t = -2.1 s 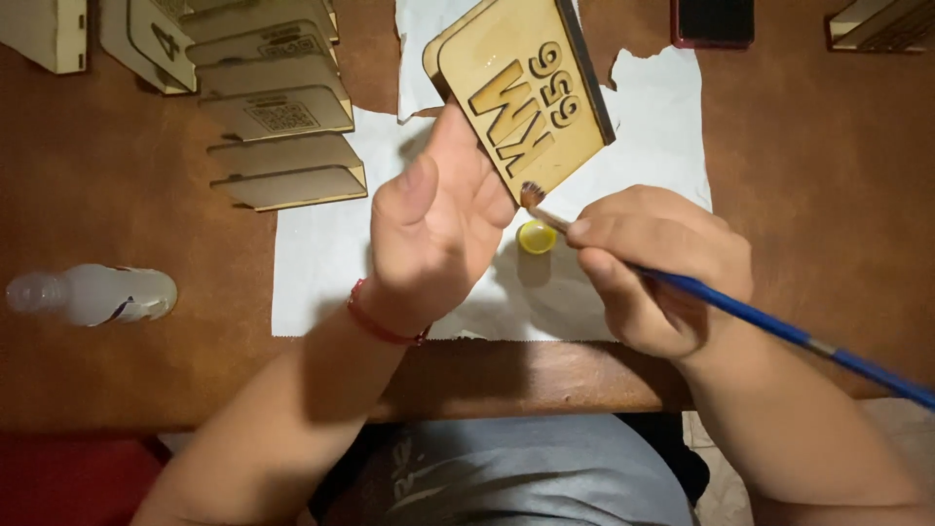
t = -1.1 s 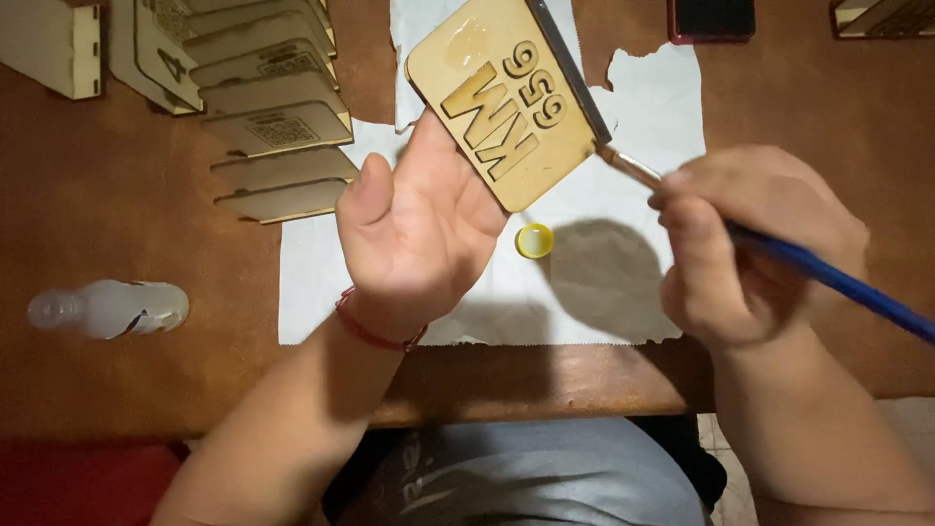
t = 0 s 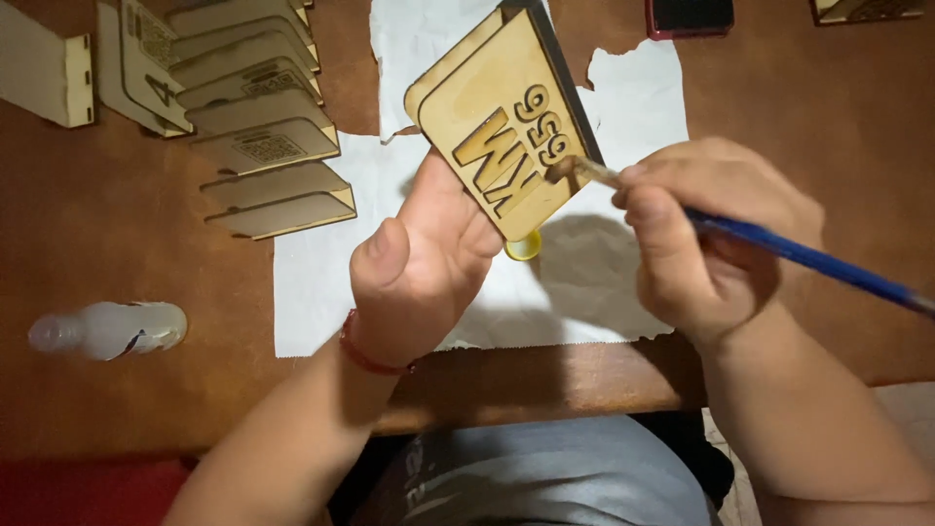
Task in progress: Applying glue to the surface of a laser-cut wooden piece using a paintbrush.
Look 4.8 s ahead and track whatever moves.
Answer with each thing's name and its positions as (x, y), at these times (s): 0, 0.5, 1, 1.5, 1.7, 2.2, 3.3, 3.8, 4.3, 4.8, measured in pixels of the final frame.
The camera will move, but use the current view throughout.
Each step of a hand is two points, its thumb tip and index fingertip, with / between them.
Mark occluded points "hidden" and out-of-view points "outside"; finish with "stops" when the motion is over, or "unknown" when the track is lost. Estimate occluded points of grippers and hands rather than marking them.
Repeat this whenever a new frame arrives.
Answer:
wooden holder marked KM 656: (507, 126) (524, 141) (522, 135) (516, 135) (521, 141) (543, 156) (449, 165) (446, 173) (464, 132) (488, 135)
blue-handled paintbrush: (752, 234) (757, 240) (741, 150) (737, 270) (740, 273) (743, 251) (651, 172) (642, 171) (681, 121) (724, 181)
left hand: (394, 222)/(509, 96) (427, 239)/(532, 120) (436, 246)/(539, 146) (446, 242)/(534, 113) (443, 247)/(534, 119) (449, 204)/(569, 128) (360, 152)/(431, 123) (361, 165)/(429, 145) (350, 95)/(475, 36) (388, 108)/(513, 71)
right hand: (643, 188)/(623, 193) (664, 207)/(646, 193) (656, 148)/(642, 167) (597, 226)/(590, 219) (621, 221)/(614, 214) (612, 234)/(610, 220) (537, 226)/(549, 228) (535, 227)/(545, 226) (625, 139)/(615, 152) (655, 161)/(647, 145)

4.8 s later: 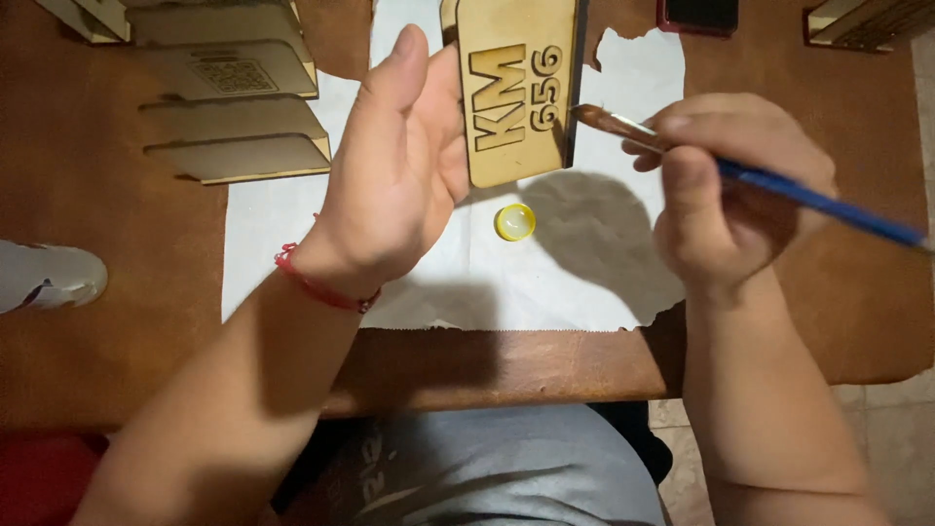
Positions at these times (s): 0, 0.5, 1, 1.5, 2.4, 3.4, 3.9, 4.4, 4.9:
wooden holder marked KM 656: (517, 91) (520, 98) (539, 119) (540, 140) (539, 164) (475, 117) (481, 121) (518, 125) (552, 160)
blue-handled paintbrush: (752, 175) (748, 220) (757, 215) (754, 194) (743, 154) (667, 152) (671, 145) (718, 116) (717, 167)
left hand: (415, 34)/(548, 23) (421, 47)/(541, 35) (451, 62)/(553, 61) (454, 55)/(585, 99) (467, 70)/(591, 132) (407, 66)/(445, 101) (389, 49)/(506, 58) (412, 51)/(551, 38) (454, 96)/(526, 94)
right hand: (688, 145)/(672, 130) (635, 137)/(623, 136) (649, 139)/(632, 130) (620, 160)/(618, 179) (649, 127)/(641, 150) (549, 187)/(558, 203) (568, 170)/(574, 186) (697, 99)/(662, 128) (634, 135)/(620, 127)

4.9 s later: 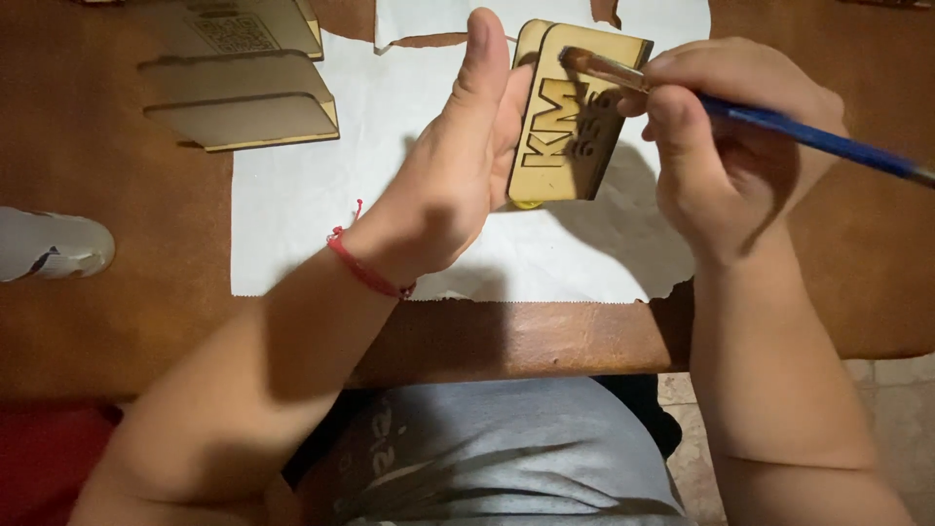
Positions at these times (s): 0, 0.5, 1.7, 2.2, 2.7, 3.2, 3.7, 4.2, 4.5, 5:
wooden holder marked KM 656: (573, 113) (575, 108) (589, 125) (582, 104) (507, 55) (505, 50) (549, 76) (571, 101) stops
blue-handled paintbrush: (752, 115) (782, 129) (838, 109) (855, 85) (646, 110) (649, 97) (784, 44) (758, 122) (759, 117) (785, 103)
left hand: (474, 28)/(543, 46) (465, 25)/(590, 49) (465, 17)/(623, 81) outside/(609, 51) outside outside (401, 1)/(585, 16) (444, 26)/(590, 37) (449, 38)/(523, 58) (457, 42)/(523, 56)
right hand: (663, 81)/(646, 76) (670, 61)/(659, 82) (769, 58)/(707, 100) (784, 38)/(757, 79) (550, 160)/(555, 168) (588, 116)/(591, 137) (760, 33)/(716, 53) (648, 78)/(630, 83) (657, 73)/(637, 75) (695, 59)/(663, 73)

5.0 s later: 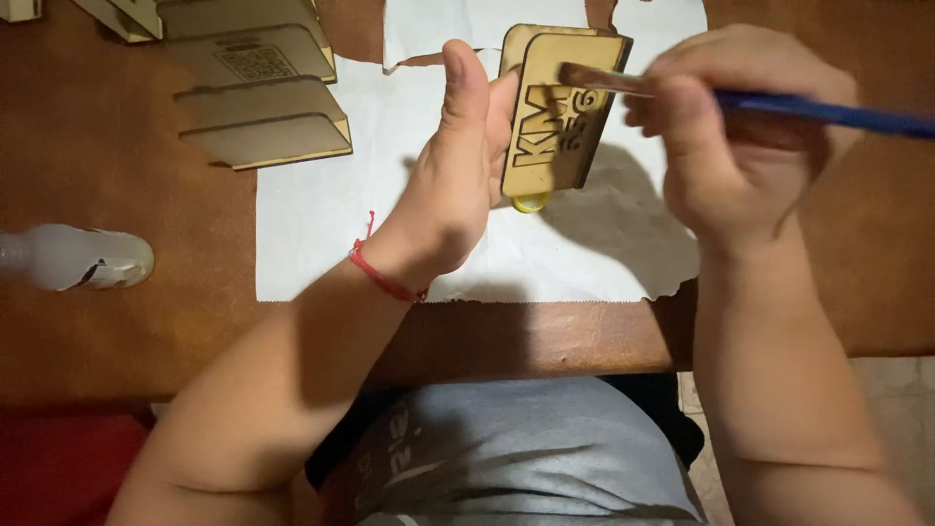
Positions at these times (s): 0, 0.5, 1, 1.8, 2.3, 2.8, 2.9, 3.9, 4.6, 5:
wooden holder marked KM 656: (561, 111) (557, 105) (559, 113) (552, 104) (554, 101) (557, 92) (557, 95) (579, 107) (578, 121) (563, 110)
blue-handled paintbrush: (760, 101) (786, 92) (752, 111) (753, 124) (754, 157) (754, 113) (753, 126) (756, 162) (785, 118) (826, 76)
left hand: (444, 63)/(519, 69) (429, 56)/(578, 49) (438, 53)/(593, 58) (427, 58)/(523, 54) (427, 54)/(570, 45) (385, 38)/(582, 28) (395, 42)/(579, 30) (467, 87)/(617, 67) (425, 63)/(607, 62) (392, 27)/(592, 44)
right hand: (670, 65)/(645, 79) (681, 50)/(672, 92) (599, 126)/(605, 145) (614, 116)/(619, 103) (616, 123)/(616, 128) (644, 82)/(661, 93) (637, 84)/(653, 100) (599, 119)/(606, 110) (644, 63)/(647, 85) (733, 46)/(733, 37)

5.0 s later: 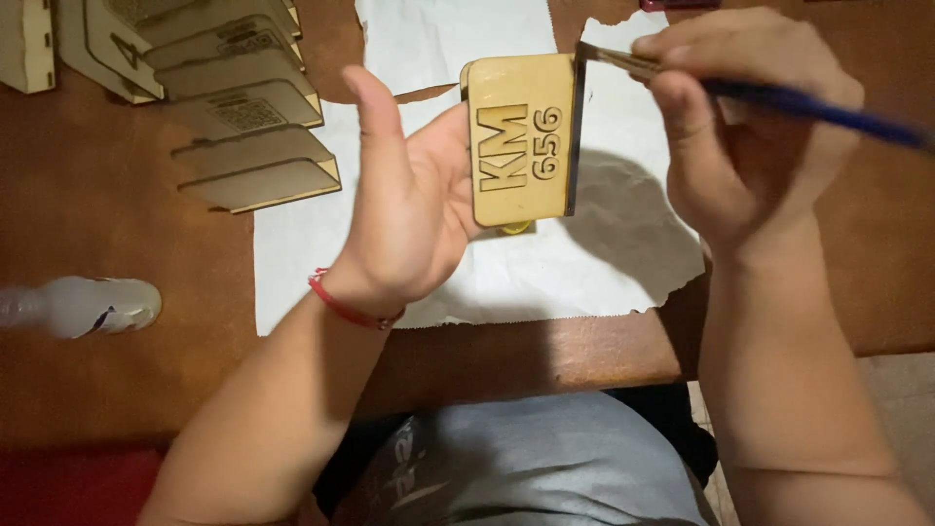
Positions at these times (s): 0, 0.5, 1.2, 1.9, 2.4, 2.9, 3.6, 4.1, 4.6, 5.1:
blue-handled paintbrush: (760, 95) (754, 115) (716, 116) (733, 83) (734, 143) (736, 132) (726, 153) (725, 126) (723, 139) (736, 97)
left hand: (351, 83)/(549, 76) (359, 79)/(559, 90) (366, 81)/(564, 98) (366, 81)/(565, 95) (353, 70)/(561, 92) (356, 79)/(563, 93) (357, 82)/(560, 90) (361, 84)/(555, 85) (364, 87)/(559, 87) (350, 77)/(549, 75)
right hand: (668, 74)/(672, 63) (645, 99)/(641, 97) (565, 131)/(575, 139) (627, 79)/(634, 99) (598, 135)/(609, 130) (590, 121)/(607, 123) (589, 132)/(607, 138) (597, 123)/(630, 135) (577, 139)/(599, 137) (607, 107)/(634, 136)

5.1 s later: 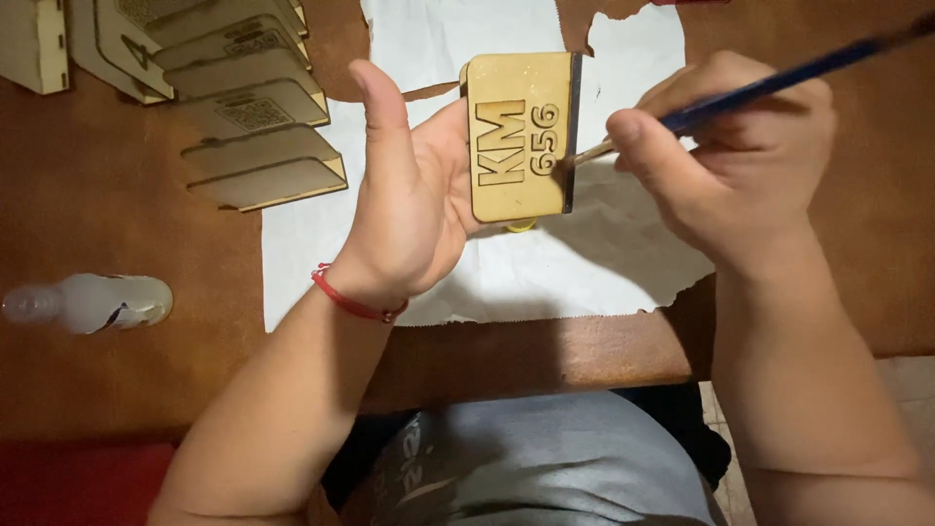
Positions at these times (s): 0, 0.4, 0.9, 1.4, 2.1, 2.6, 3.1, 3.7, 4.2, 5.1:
wooden holder marked KM 656: (522, 137) (516, 129) (520, 128) (517, 130) (497, 99) (491, 99) (451, 96) (456, 101) (488, 113) (508, 119)
blue-handled paintbrush: (748, 94) (733, 173) (737, 153) (733, 152) (690, 167) (695, 174) (632, 149) (642, 114) (688, 65) (679, 120)
left hand: (352, 77)/(555, 73) (341, 85)/(546, 69) (351, 87)/(548, 67) (354, 91)/(549, 76) (318, 77)/(523, 36) (320, 84)/(515, 43) (287, 85)/outside (313, 61)/outside (348, 78)/(521, 44) (374, 94)/(510, 63)
right hand: (614, 104)/(643, 134) (558, 156)/(599, 165) (598, 130)/(625, 131) (574, 157)/(594, 143) (577, 180)/(581, 165) (566, 169)/(582, 166) (529, 199)/(542, 193) (539, 176)/(554, 170) (657, 55)/(671, 87) (604, 109)/(630, 104)

